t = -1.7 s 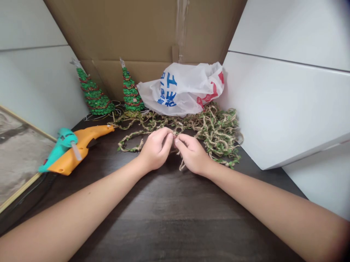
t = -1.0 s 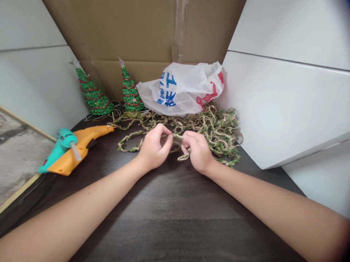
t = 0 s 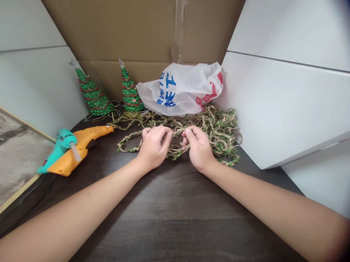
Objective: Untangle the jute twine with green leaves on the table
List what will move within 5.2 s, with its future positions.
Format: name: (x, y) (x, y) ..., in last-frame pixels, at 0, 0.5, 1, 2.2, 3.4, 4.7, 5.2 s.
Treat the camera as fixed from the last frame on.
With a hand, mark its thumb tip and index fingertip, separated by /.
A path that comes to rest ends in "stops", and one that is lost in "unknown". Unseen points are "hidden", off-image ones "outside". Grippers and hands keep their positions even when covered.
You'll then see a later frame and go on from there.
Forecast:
left hand: (172, 135)/(173, 136) (176, 140)/(179, 140) (173, 133)/(174, 141) (174, 136)/(171, 136) (170, 132)/(169, 133) (173, 133)/(174, 135) (180, 142)/(181, 145)
right hand: (186, 128)/(184, 138) (174, 137)/(170, 142) (171, 140)/(173, 149) (174, 138)/(170, 136) (181, 134)/(180, 128) (182, 131)/(182, 136) (179, 132)/(179, 138)

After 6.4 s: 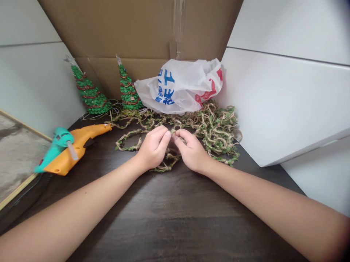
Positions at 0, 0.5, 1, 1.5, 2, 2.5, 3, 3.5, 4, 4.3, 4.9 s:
left hand: (171, 132)/(168, 144) (171, 133)/(166, 143) (169, 129)/(168, 136) (174, 132)/(172, 137) (168, 130)/(172, 130) (178, 140)/(175, 146) (175, 138)/(181, 137) (175, 136)/(178, 133) (176, 136)/(175, 134) (175, 136)/(174, 132) (173, 139)/(178, 138)
right hand: (173, 137)/(174, 144) (182, 133)/(186, 141) (178, 135)/(178, 117) (176, 133)/(177, 141) (181, 130)/(178, 132) (179, 129)/(177, 133) (175, 133)/(173, 139) (176, 136)/(173, 141) (177, 137)/(173, 134) (176, 136)/(170, 136) (176, 137)/(170, 132)

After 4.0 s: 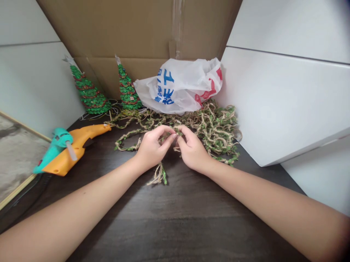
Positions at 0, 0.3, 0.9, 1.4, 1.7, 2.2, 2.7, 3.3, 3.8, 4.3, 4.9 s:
left hand: (175, 136)/(174, 134) (174, 136)/(174, 132) (173, 139)/(178, 138) (169, 139)/(176, 141) (164, 134)/(166, 134) (161, 128)/(164, 124) (171, 135)/(173, 130) (172, 134)/(173, 130) (173, 135)/(176, 132) (177, 141)/(176, 148) (174, 135)/(177, 138)
right hand: (176, 136)/(172, 134) (175, 136)/(170, 136) (175, 137)/(170, 132) (183, 133)/(182, 129) (188, 131)/(188, 128) (186, 131)/(184, 124) (175, 134)/(172, 139) (189, 128)/(185, 135) (177, 130)/(177, 137) stops

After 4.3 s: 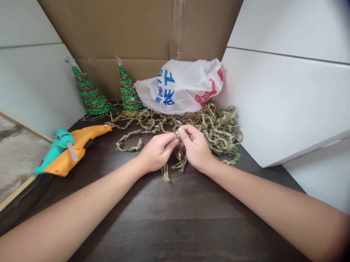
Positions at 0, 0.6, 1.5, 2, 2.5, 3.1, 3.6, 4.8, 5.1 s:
left hand: (178, 141)/(177, 149) (175, 136)/(178, 138) (172, 137)/(171, 143) (175, 145)/(175, 151) (171, 138)/(170, 144) (169, 135)/(170, 140) (170, 140)/(165, 148) (175, 137)/(176, 141) (173, 135)/(174, 132)
right hand: (178, 130)/(177, 136) (178, 131)/(176, 136) (177, 136)/(174, 131) (182, 137)/(175, 137) (173, 137)/(178, 147) (174, 139)/(176, 147) (172, 142)/(179, 151) (176, 134)/(170, 134) (180, 130)/(178, 136)

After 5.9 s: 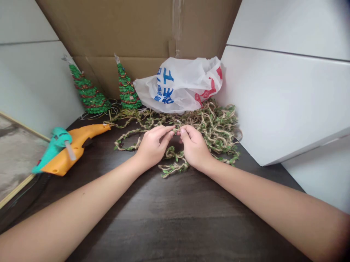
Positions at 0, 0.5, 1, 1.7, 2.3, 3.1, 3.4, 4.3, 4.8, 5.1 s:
left hand: (172, 133)/(176, 130) (173, 137)/(171, 146) (177, 146)/(179, 150) (171, 132)/(168, 141) (171, 135)/(168, 145) (170, 136)/(169, 140) (160, 131)/(160, 136) (172, 132)/(174, 134) (179, 143)/(180, 148) (176, 139)/(179, 138)
right hand: (180, 129)/(179, 137) (178, 131)/(179, 141) (175, 132)/(179, 143) (172, 136)/(172, 143) (172, 137)/(170, 133) (173, 134)/(172, 138) (187, 124)/(186, 128) (186, 125)/(183, 134) (177, 129)/(177, 136) (174, 134)/(175, 142)

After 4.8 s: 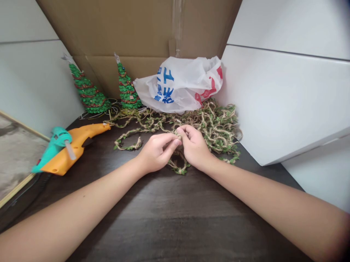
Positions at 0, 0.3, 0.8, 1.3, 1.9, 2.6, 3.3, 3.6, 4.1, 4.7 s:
left hand: (180, 143)/(180, 147) (177, 138)/(180, 138) (171, 133)/(172, 137) (171, 137)/(168, 145) (173, 138)/(177, 136) (170, 133)/(173, 135) (173, 134)/(174, 134) (170, 132)/(172, 130) (168, 131)/(170, 131) (170, 132)/(173, 133)
right hand: (177, 129)/(177, 135) (174, 134)/(175, 141) (172, 134)/(177, 146) (172, 134)/(174, 148) (172, 131)/(175, 144) (185, 122)/(183, 135) (178, 132)/(176, 125) (175, 132)/(173, 136) stops

